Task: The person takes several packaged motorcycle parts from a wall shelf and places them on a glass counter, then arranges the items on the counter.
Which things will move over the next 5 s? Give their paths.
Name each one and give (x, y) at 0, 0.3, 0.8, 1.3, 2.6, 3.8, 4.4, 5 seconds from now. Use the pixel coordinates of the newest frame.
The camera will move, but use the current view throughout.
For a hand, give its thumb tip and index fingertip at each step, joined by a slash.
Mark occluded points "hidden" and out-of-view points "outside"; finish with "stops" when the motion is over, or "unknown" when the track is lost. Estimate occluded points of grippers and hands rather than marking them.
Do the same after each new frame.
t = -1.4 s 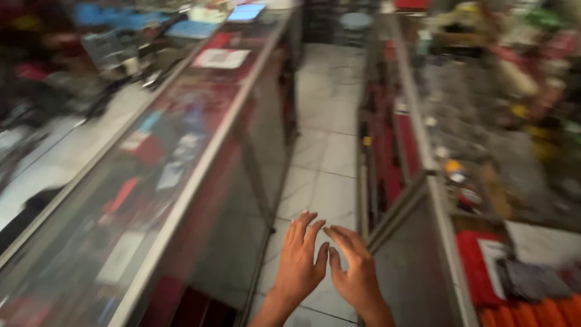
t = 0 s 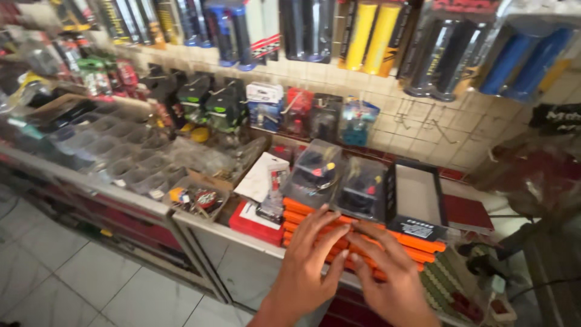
teal parts packet with red star header: (360, 123) (360, 123) (360, 123) (366, 123) (355, 124) (365, 110) (349, 176) (256, 245)
left hand: (344, 253)/(347, 225) (393, 175)/(391, 154) (377, 80)/(367, 88) (376, 89)/(369, 97) (370, 90)/(360, 93) (361, 115)/(362, 102) (342, 174)/(338, 157) (256, 250)/(243, 237)
right hand: (354, 256)/(350, 234) (421, 198)/(412, 176) (398, 108)/(392, 103) (388, 116)/(385, 110) (369, 103)/(369, 104) (387, 79)/(380, 77) (355, 191)/(365, 164) (275, 263)/(281, 236)

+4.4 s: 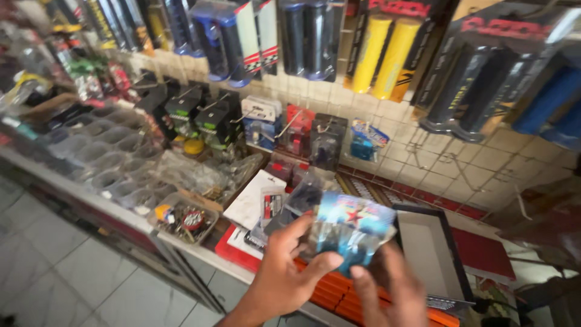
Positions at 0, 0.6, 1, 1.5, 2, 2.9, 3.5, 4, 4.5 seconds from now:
teal parts packet with red star header: (352, 233) (228, 303) outside outside outside hidden hidden hidden hidden
left hand: (338, 257)/(336, 226) outside/(216, 303) outside outside outside unknown
right hand: (356, 266)/(371, 231) outside/(266, 293) outside outside outside unknown

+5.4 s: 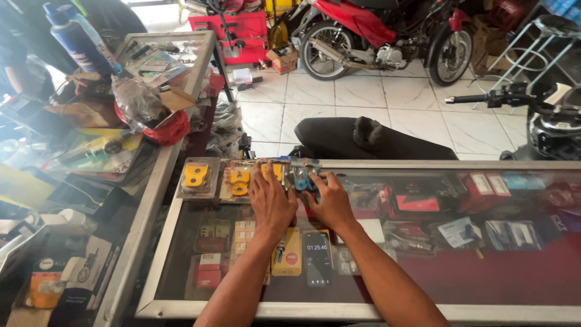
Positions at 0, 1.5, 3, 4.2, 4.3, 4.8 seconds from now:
teal parts packet with red star header: (304, 175) (320, 197) hidden hidden hidden hidden
left hand: (293, 187)/(268, 160) outside unknown
right hand: (304, 194)/(310, 173) outside unknown

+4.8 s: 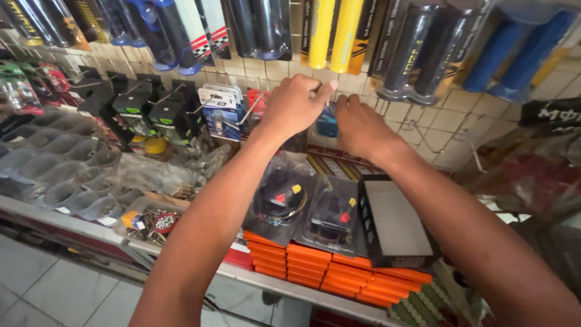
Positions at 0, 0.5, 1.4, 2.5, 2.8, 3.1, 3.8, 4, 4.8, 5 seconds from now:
blue parts packet with Speed header: (328, 120) (331, 124) (335, 135) (333, 130) (335, 132) (336, 135) (319, 211) (287, 214) (162, 312) outside
left hand: (334, 90)/(321, 102) (333, 98)/(316, 100) (323, 100)/(314, 100) (324, 100)/(318, 107) (324, 101)/(321, 108) (327, 104)/(322, 104) (280, 216)/(271, 205) (251, 219)/(250, 211) outside outside
right hand: (348, 136)/(345, 109) (341, 128)/(339, 107) (331, 107)/(328, 105) (331, 98)/(326, 109) (332, 98)/(327, 109) (334, 100)/(331, 111) (319, 189)/(317, 181) (282, 224)/(292, 189) outside outside

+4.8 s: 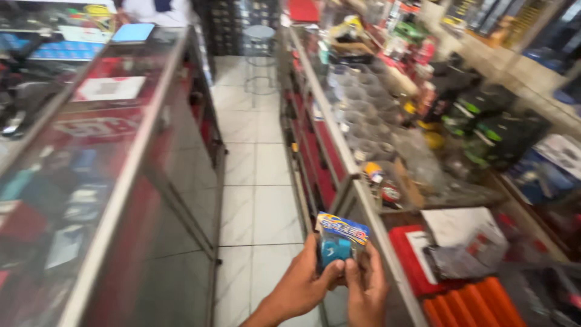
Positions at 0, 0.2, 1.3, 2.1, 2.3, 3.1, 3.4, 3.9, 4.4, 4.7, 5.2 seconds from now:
blue parts packet with Speed header: (340, 245) (302, 253) outside outside outside outside outside outside outside stops
left hand: (340, 262)/(329, 243) (298, 269)/(290, 253) outside outside outside outside outside outside outside outside outside
right hand: (352, 260)/(360, 238) (318, 263)/(318, 245) outside outside outside outside outside outside outside outside outside/(11, 321)

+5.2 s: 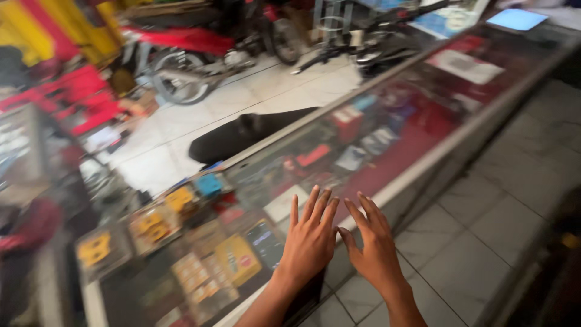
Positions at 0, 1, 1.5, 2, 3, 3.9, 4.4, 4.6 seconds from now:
left hand: (333, 230)/(335, 198) outside outside outside unknown
right hand: (341, 231)/(347, 200) outside outside outside unknown

